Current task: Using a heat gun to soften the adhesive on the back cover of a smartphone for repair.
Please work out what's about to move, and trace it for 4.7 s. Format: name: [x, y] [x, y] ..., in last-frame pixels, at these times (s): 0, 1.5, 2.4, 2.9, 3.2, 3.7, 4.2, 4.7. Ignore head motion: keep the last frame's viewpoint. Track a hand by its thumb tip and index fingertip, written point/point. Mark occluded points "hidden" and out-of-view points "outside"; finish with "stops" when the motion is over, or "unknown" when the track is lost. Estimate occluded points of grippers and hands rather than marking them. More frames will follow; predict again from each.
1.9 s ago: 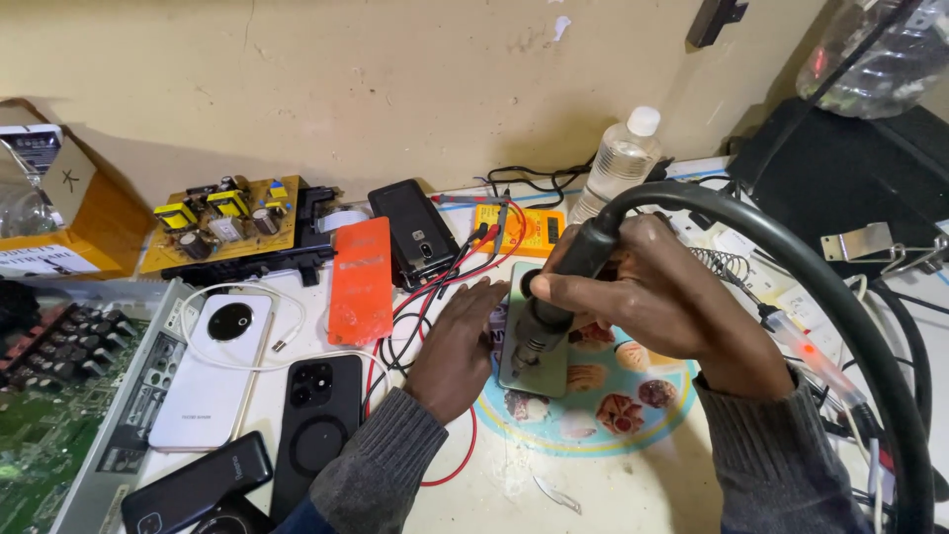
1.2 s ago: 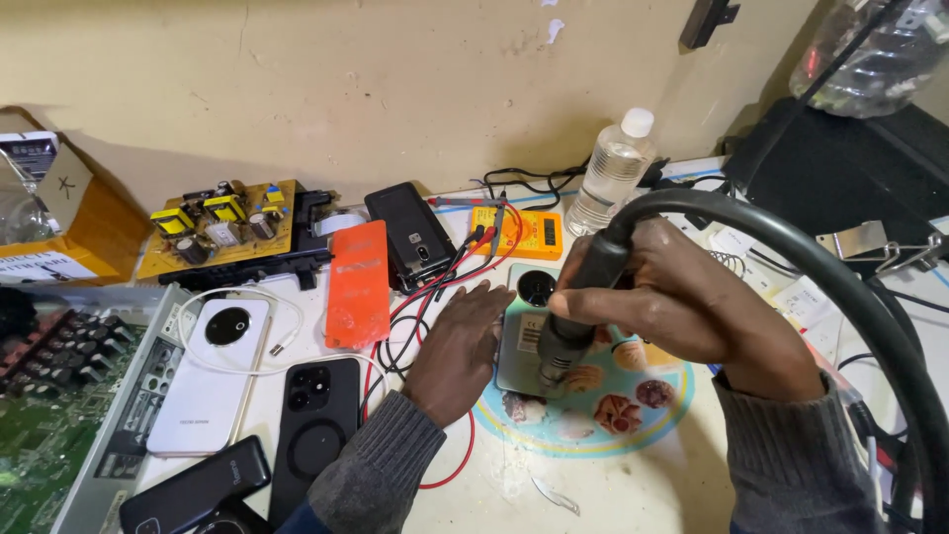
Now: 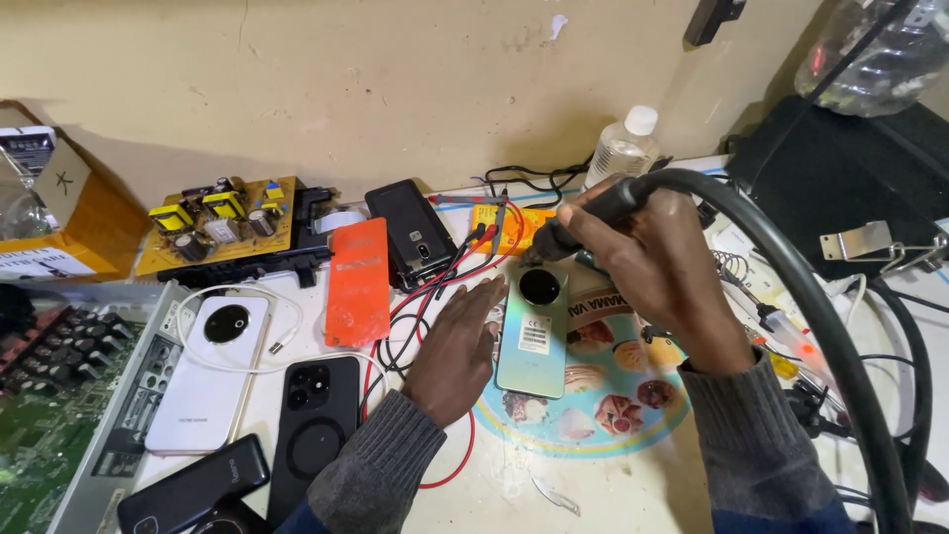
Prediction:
black heat gun with hose: [581, 224] [571, 242] [548, 289] [563, 296] [565, 302] [605, 282] [620, 241] [609, 217]
left hand: [485, 329]/[504, 282] [461, 341]/[496, 281] [455, 356]/[496, 280] [476, 332]/[498, 282] stops
right hand: [567, 208]/[564, 225] [552, 231]/[561, 247] [518, 289]/[538, 299] [532, 296]/[547, 312] [541, 308]/[552, 319] [580, 287]/[590, 299] [604, 236]/[609, 248] [592, 202]/[594, 218]

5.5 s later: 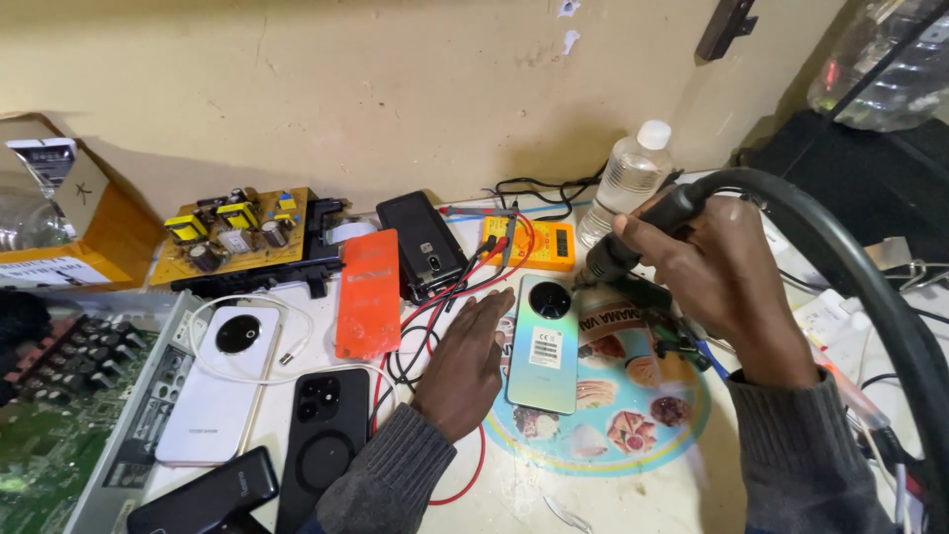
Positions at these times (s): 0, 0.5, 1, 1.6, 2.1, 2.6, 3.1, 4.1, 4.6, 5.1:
black heat gun with hose: [635, 237] [628, 277] [600, 316] [609, 319] [596, 254] [592, 264] [599, 249] [591, 299] [610, 313] [599, 320]
left hand: [490, 344]/[510, 293] [492, 345]/[516, 293] [489, 347]/[515, 293] [486, 351]/[515, 295] [488, 346]/[516, 294] [491, 343]/[512, 293] [492, 344]/[512, 294] [494, 347]/[517, 295] [491, 340]/[516, 301] [475, 355]/[516, 300]
right hand: [618, 219]/[630, 247] [604, 267]/[621, 289] [571, 314]/[585, 324] [582, 327]/[595, 337] [582, 243]/[585, 260] [574, 252]/[589, 273] [584, 233]/[590, 248] [563, 294]/[580, 310] [582, 314]/[595, 325] [571, 323]/[583, 333]

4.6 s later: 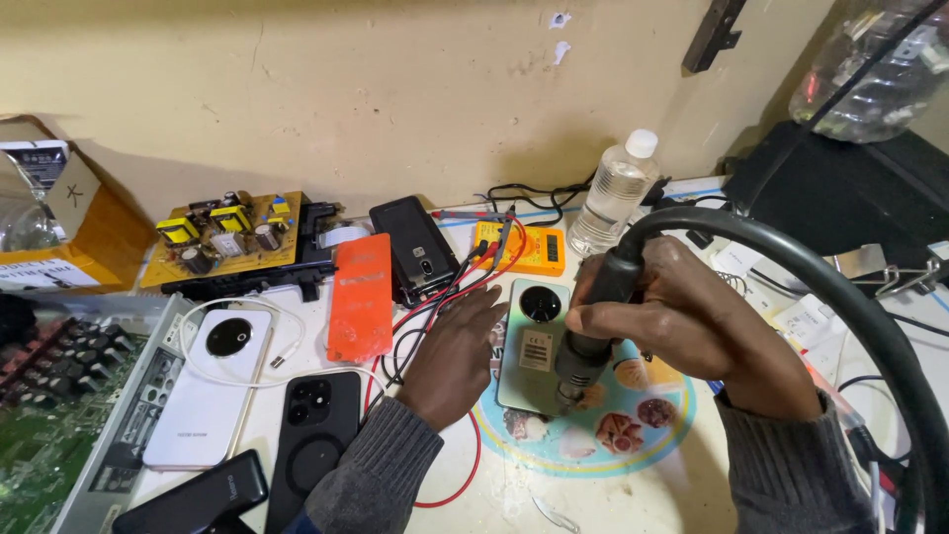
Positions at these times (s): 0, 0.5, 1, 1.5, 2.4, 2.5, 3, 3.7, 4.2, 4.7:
black heat gun with hose: [599, 316] [589, 323] [624, 279] [638, 240] [576, 285] [570, 289] [583, 318] [596, 322] [635, 267] [640, 239]
left hand: [483, 344]/[508, 305] [467, 359]/[508, 304] [468, 357]/[507, 305] [478, 349]/[509, 305] [472, 341]/[501, 301] [472, 345]/[503, 302] [469, 346]/[503, 306] [463, 355]/[504, 303] [465, 353]/[504, 305] [471, 350]/[504, 307]
right hand: [572, 317]/[585, 327] [562, 326]/[573, 335] [597, 282]/[606, 292] [622, 226]/[630, 249] [565, 275]/[557, 271] [558, 294]/[549, 290] [562, 323]/[563, 332] [566, 329]/[583, 343] [608, 263]/[620, 281] [627, 223]/[632, 240]

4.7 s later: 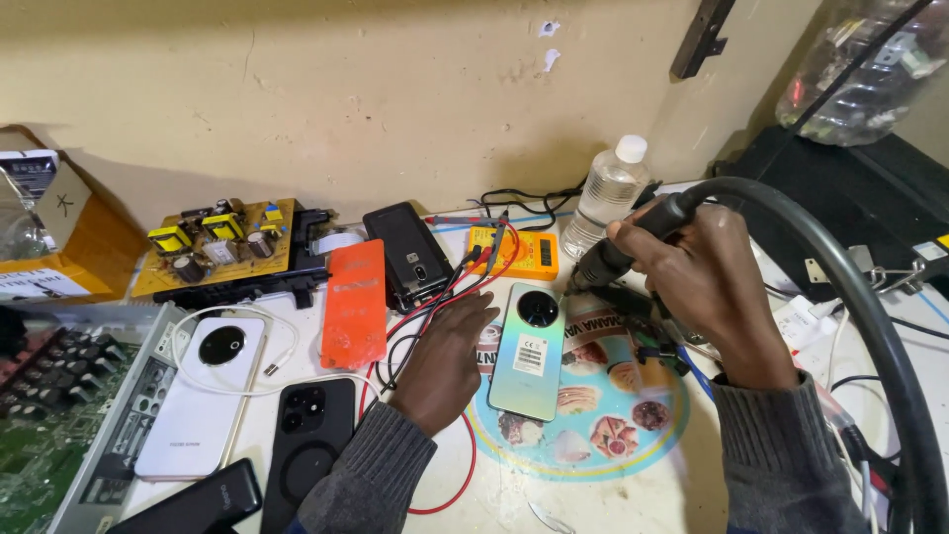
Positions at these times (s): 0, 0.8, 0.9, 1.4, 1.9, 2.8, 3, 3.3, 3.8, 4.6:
black heat gun with hose: [629, 245] [629, 244] [630, 245] [612, 289] [551, 319] [588, 246] [584, 249] [562, 297] [559, 324] [580, 332]
right hand: [616, 229]/[621, 245] [624, 226]/[619, 230] [623, 229]/[619, 233] [587, 286]/[599, 301] [529, 323]/[534, 335] [581, 230]/[580, 241] [582, 237]/[577, 244] [547, 293]/[541, 292] [533, 330]/[540, 340] [556, 340]/[560, 352]

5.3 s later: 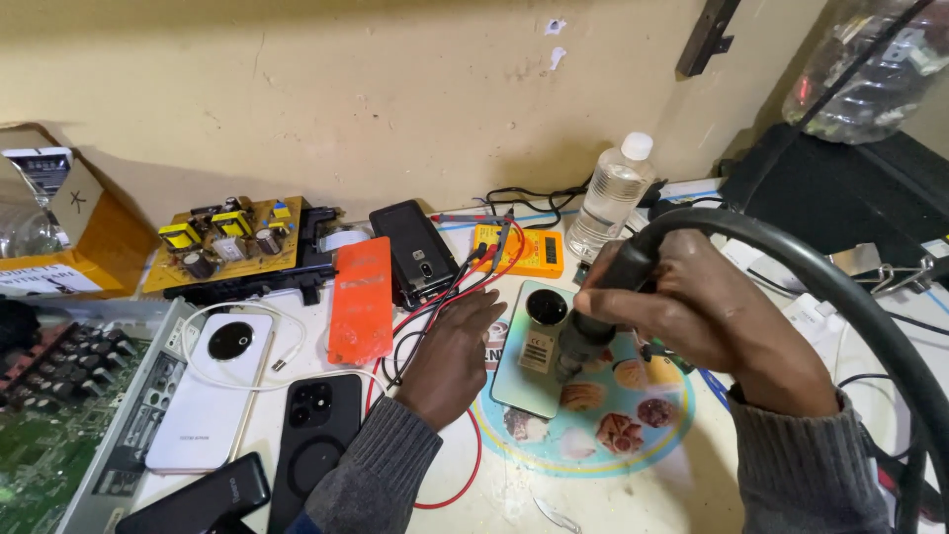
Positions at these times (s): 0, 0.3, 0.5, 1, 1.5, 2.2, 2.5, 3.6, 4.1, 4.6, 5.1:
black heat gun with hose: [605, 300] [648, 250] [640, 237] [587, 252] [559, 306] [560, 323] [554, 324] [576, 324] [607, 313] [606, 314] [552, 302]
left hand: [465, 352]/[504, 308] [466, 356]/[510, 311] [472, 350]/[510, 312] [483, 338]/[503, 312] [479, 345]/[506, 312] [490, 346]/[508, 312] [489, 343]/[506, 310] [501, 360]/[525, 322] [527, 378]/[533, 329] [495, 347]/[524, 325] [467, 344]/[511, 305]
right hand: [583, 302]/[592, 313] [628, 239]/[659, 270] [624, 222]/[634, 250] [578, 240]/[573, 247] [541, 307]/[535, 310] [532, 336]/[541, 343] [531, 331]/[536, 339] [551, 335]/[557, 342] [584, 320]/[594, 332] [581, 316]/[596, 331] [531, 301]/[539, 310]

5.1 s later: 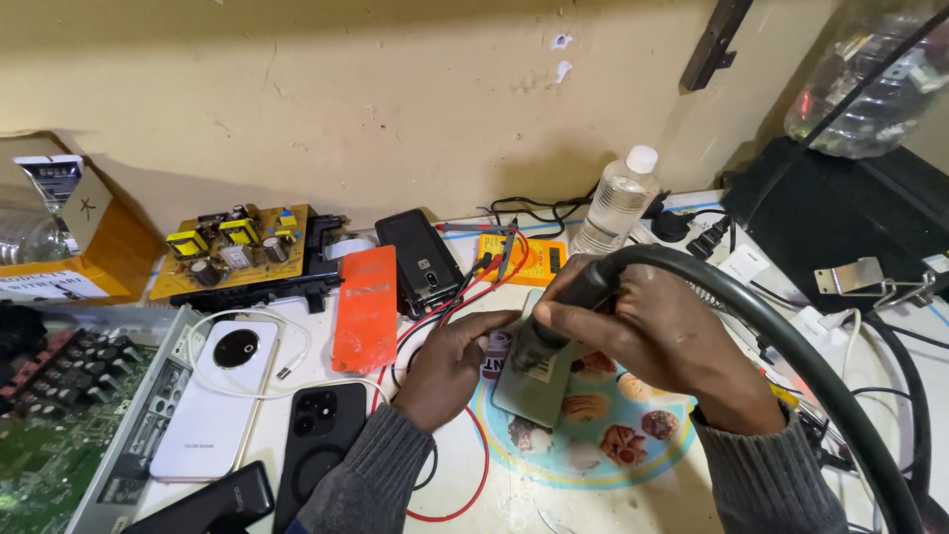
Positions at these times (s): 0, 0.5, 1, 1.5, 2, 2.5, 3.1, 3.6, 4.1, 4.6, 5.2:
black heat gun with hose: [560, 311] [609, 250] [593, 278] [543, 330] [586, 335] [648, 264] [611, 250] [635, 246] [634, 243] [645, 248] [618, 302]
left hand: [473, 351]/[517, 313] [478, 342]/[503, 288] [473, 342]/[509, 299] [496, 351]/[525, 323] [493, 350]/[523, 333] [497, 326]/[512, 296] [415, 270]/[490, 273] [561, 337]/[566, 341] [735, 500]/[809, 511] [495, 344]/[520, 308] [499, 361]/[520, 316]
right hand: [540, 310]/[547, 319] [599, 238]/[595, 245] [579, 271]/[573, 277] [520, 326]/[520, 328] [565, 336]/[567, 347] [633, 253]/[639, 277] [599, 236]/[607, 262] [627, 232]/[631, 249] [626, 229]/[633, 253] [629, 237]/[636, 262] [592, 298]/[606, 315]

